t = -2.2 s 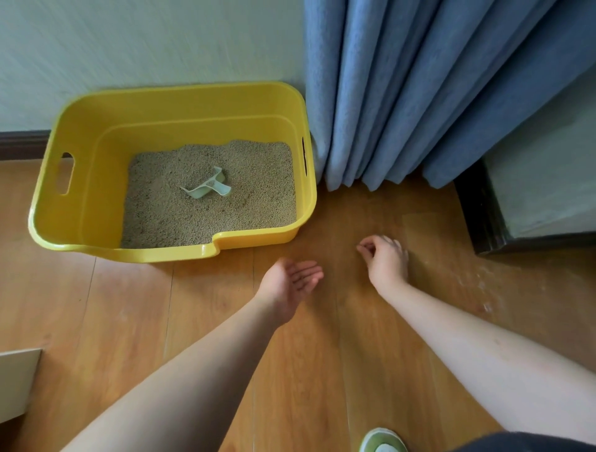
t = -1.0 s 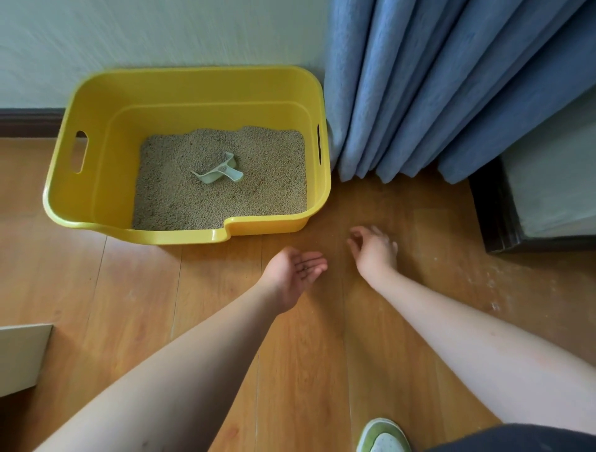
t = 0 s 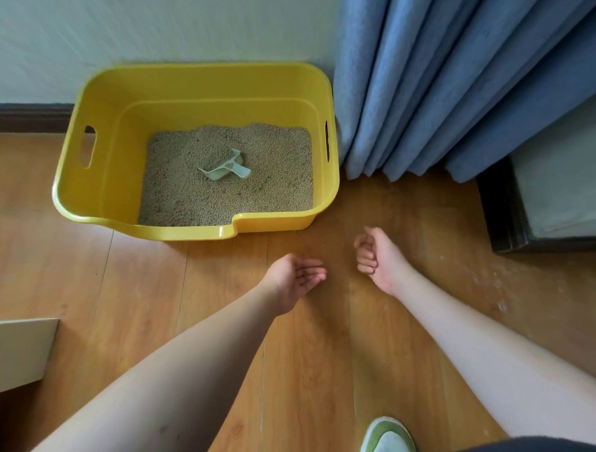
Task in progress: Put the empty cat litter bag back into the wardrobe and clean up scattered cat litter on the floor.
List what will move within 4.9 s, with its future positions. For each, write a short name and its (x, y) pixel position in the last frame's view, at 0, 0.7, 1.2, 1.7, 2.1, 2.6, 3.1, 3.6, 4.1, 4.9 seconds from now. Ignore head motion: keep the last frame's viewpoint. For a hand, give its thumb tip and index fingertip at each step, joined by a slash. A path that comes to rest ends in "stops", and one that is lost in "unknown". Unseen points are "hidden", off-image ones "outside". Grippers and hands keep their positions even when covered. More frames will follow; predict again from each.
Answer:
handful of cat litter granules: (303, 278) (280, 277) (293, 268) (277, 278) (296, 274) (294, 272) (285, 272) (305, 272) (299, 272) (367, 283)
left hand: (299, 267)/(322, 268) (279, 268)/(301, 265) (291, 256)/(315, 253) (275, 271)/(296, 266) (293, 265)/(317, 264) (291, 264)/(314, 260) (281, 265)/(305, 259) (302, 266)/(326, 261) (296, 265)/(320, 260) (363, 276)/(388, 276)
right hand: (363, 231)/(354, 246) (325, 241)/(328, 242) (329, 248)/(331, 240) (327, 242)/(329, 244) (375, 220)/(377, 232) (363, 222)/(359, 234) (336, 230)/(340, 229) (360, 244)/(361, 242) (357, 244)/(359, 246) (428, 287)/(439, 301)

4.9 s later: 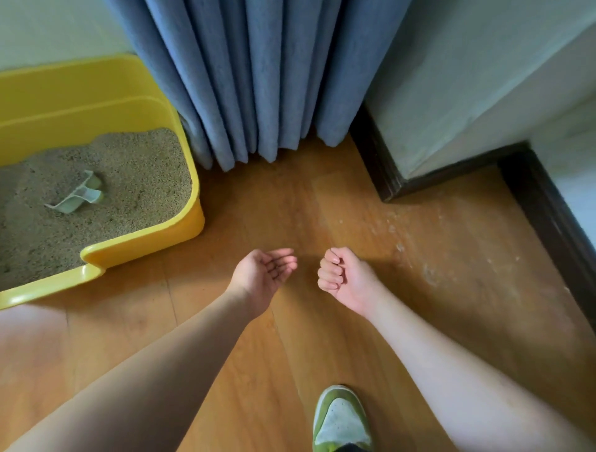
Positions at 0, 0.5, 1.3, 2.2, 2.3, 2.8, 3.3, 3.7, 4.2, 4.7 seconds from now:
handful of cat litter granules: (274, 269) (260, 264) (244, 265) (230, 276) (222, 280) (187, 295) (169, 298) (190, 292) (205, 289) (190, 288)
left hand: (268, 265)/(292, 256) (254, 257)/(277, 247) (238, 257)/(261, 247) (223, 269)/(249, 261) (214, 272)/(242, 263) (179, 287)/(207, 276) (159, 292)/(188, 277) (186, 279)/(208, 274) (193, 275)/(224, 269) (177, 278)/(206, 269)
right hand: (329, 254)/(339, 264) (326, 231)/(316, 243) (320, 208)/(326, 208) (283, 241)/(292, 258) (276, 244)/(279, 258) (221, 240)/(227, 235) (219, 232)/(223, 233) (197, 279)/(196, 283) (248, 234)/(251, 225) (236, 224)/(240, 223)

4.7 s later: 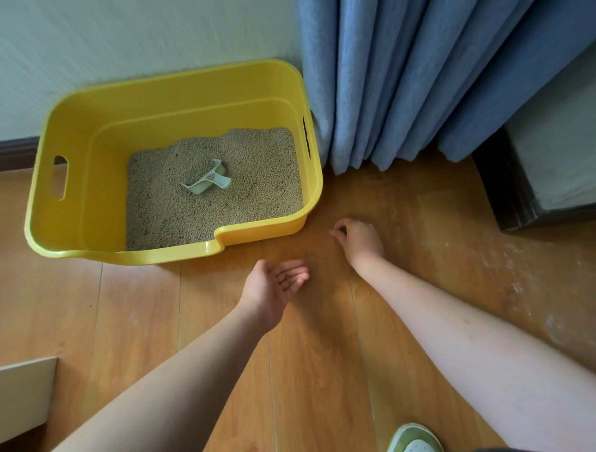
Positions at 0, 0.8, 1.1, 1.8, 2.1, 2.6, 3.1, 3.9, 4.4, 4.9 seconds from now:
handful of cat litter granules: (285, 281) (306, 278) (300, 280) (317, 283) (306, 284) (306, 283) (313, 285) (302, 280) (309, 279) (328, 278)
left hand: (275, 269)/(302, 266) (298, 265)/(325, 265) (291, 267)/(318, 266) (309, 271)/(335, 272) (297, 272)/(323, 273) (298, 271)/(326, 270) (304, 273)/(333, 274) (294, 268)/(321, 267) (301, 267)/(328, 266) (320, 267)/(349, 268)
right hand: (333, 227)/(336, 227) (337, 249)/(342, 239) (336, 243)/(339, 242) (356, 240)/(357, 237) (372, 217)/(381, 207) (380, 214)/(380, 214) (384, 217)/(383, 214) (380, 214)/(377, 214) (387, 220)/(380, 222) (391, 255)/(405, 275)

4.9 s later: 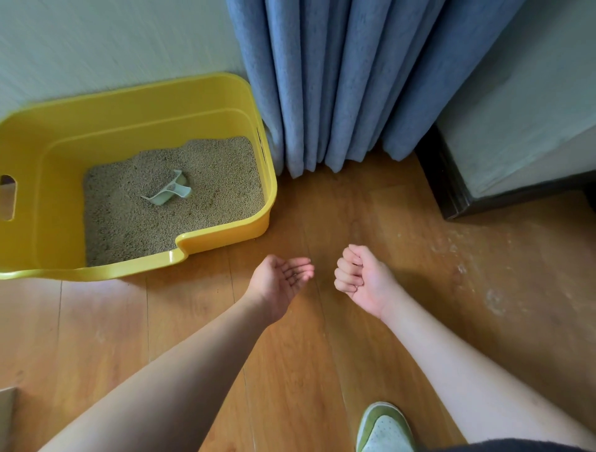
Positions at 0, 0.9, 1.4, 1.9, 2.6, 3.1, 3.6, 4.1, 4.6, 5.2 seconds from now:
handful of cat litter granules: (292, 276) (273, 296) hidden hidden hidden hidden hidden hidden hidden hidden
left hand: (285, 266)/(311, 264) (252, 285)/(288, 264) unknown
right hand: (347, 249)/(360, 265) (384, 261)/(346, 267) unknown

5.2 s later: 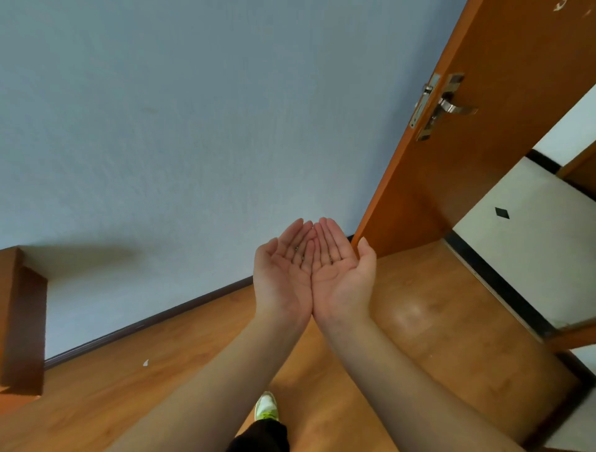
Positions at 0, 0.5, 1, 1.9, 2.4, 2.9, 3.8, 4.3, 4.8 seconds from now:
handful of cat litter granules: (301, 253) (320, 174) (330, 150) (290, 242) (283, 269) (280, 274) (280, 276) (286, 282) (292, 287)
left hand: (280, 241)/(304, 225) (308, 161)/(324, 150) (323, 138)/(329, 129) (283, 237)/(287, 228) (277, 268)/(281, 260) (270, 274)/(277, 265) (271, 274)/(277, 267) (271, 272)/(276, 265) (275, 268)/(276, 265)
right hand: (357, 240)/(322, 223) (363, 156)/(337, 146) (360, 129)/(337, 126) (314, 222)/(294, 222) (298, 251)/(283, 255) (291, 258)/(279, 261) (287, 263)/(278, 266) (286, 264)/(278, 264) (288, 259)/(281, 257)

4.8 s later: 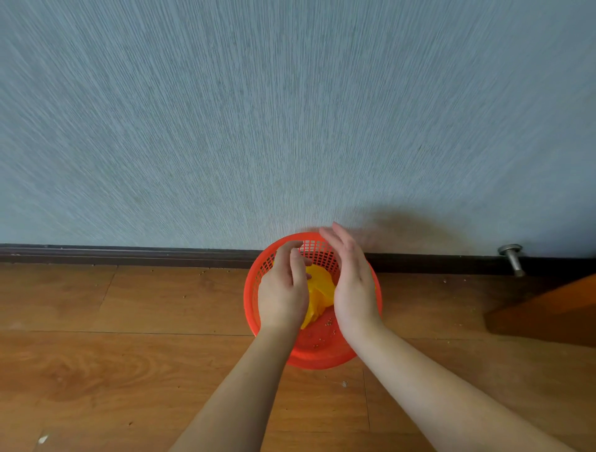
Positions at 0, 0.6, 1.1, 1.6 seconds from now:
left hand: (294, 250)/(305, 245) (292, 247)/(304, 268) (304, 261)/(297, 238) (313, 266)/(303, 237)
right hand: (347, 240)/(328, 225) (355, 239)/(321, 241) (332, 250)/(329, 236) (319, 260)/(338, 229)

